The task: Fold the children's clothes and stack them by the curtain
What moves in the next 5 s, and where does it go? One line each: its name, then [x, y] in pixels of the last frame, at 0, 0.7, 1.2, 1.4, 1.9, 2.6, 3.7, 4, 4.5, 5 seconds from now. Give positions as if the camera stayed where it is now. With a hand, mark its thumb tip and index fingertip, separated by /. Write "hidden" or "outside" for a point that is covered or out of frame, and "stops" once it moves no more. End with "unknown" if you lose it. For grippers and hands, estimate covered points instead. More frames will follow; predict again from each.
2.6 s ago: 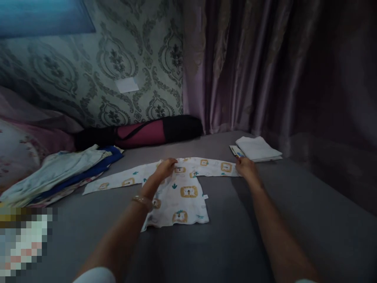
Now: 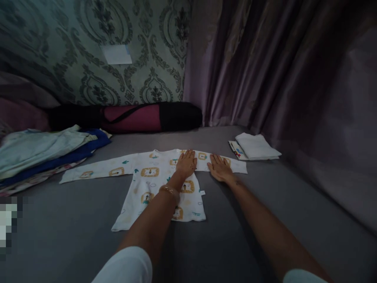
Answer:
right hand: [209, 164]/[211, 156] [231, 167]/[230, 160] [223, 174]/[220, 172] [204, 188]/[208, 196] [202, 205]/[205, 207] [203, 207]/[201, 207] [202, 209]/[198, 210] [201, 208]/[198, 211] [200, 171]/[197, 170] [202, 169]/[197, 167]

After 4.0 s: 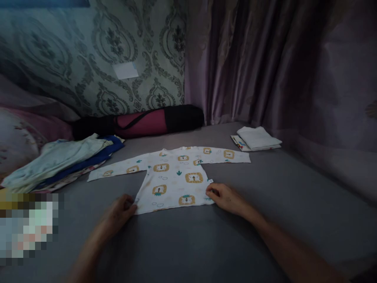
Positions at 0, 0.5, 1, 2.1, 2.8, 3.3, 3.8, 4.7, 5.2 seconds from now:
left hand: [137, 204]/[133, 204] [205, 192]/[206, 196] [216, 201]/[213, 201] [174, 177]/[170, 168] [175, 184]/[167, 174] [142, 169]/[140, 174] [143, 167]/[142, 169] [145, 173]/[143, 181] [147, 175]/[147, 180]
right hand: [209, 192]/[208, 196] [206, 163]/[203, 163] [208, 161]/[203, 161] [182, 168]/[184, 158] [191, 203]/[181, 191] [166, 179]/[167, 181] [150, 176]/[153, 166] [150, 179]/[149, 169] [151, 179]/[149, 169]

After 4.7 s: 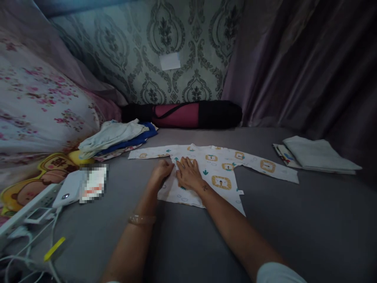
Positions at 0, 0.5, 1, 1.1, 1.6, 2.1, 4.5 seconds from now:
left hand: [172, 164]/[170, 171] [175, 167]/[174, 171] [170, 170]/[167, 170] [169, 171]/[167, 172] [173, 168]/[174, 165] [194, 178]/[189, 167] [178, 179]/[177, 180]
right hand: [177, 172]/[177, 162] [178, 171]/[177, 162] [177, 172]/[175, 162] [176, 172]/[174, 163] [177, 167]/[177, 161] [203, 168]/[204, 160] [243, 184]/[245, 193]

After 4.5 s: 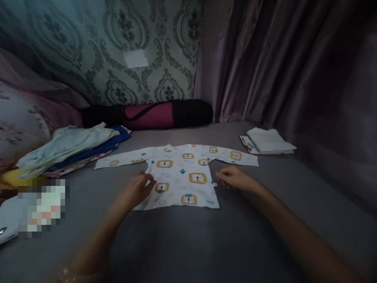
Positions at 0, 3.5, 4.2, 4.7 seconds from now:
left hand: [154, 181]/[155, 182] [187, 133]/[189, 132] unknown
right hand: [216, 174]/[218, 182] [208, 143]/[207, 138] [204, 160]/[205, 152] [203, 157]/[204, 153]

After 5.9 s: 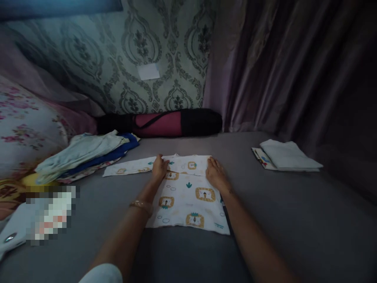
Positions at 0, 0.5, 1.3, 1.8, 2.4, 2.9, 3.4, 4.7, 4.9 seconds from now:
left hand: [168, 161]/[165, 156] [176, 162]/[176, 157] [180, 167]/[175, 160] [180, 168]/[174, 160] [180, 167]/[173, 160] [166, 164]/[160, 157] [111, 174]/[106, 175] unknown
right hand: [209, 169]/[208, 159] [206, 167]/[204, 156] [188, 169]/[190, 160] [196, 167]/[202, 159] [200, 167]/[209, 159] [200, 166]/[210, 159] [201, 161]/[206, 156] [151, 171]/[153, 163] [151, 170]/[153, 162]

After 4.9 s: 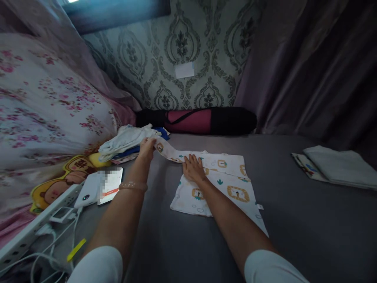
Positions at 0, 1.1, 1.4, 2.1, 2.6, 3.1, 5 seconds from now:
left hand: [155, 138]/[156, 135] [193, 159]/[191, 150] [188, 161]/[186, 154] [191, 166]/[193, 160] [190, 159]/[193, 151] [199, 159]/[201, 153] [211, 164]/[209, 155]
right hand: [183, 163]/[185, 157] [220, 159]/[218, 159] [223, 163]/[222, 155] unknown

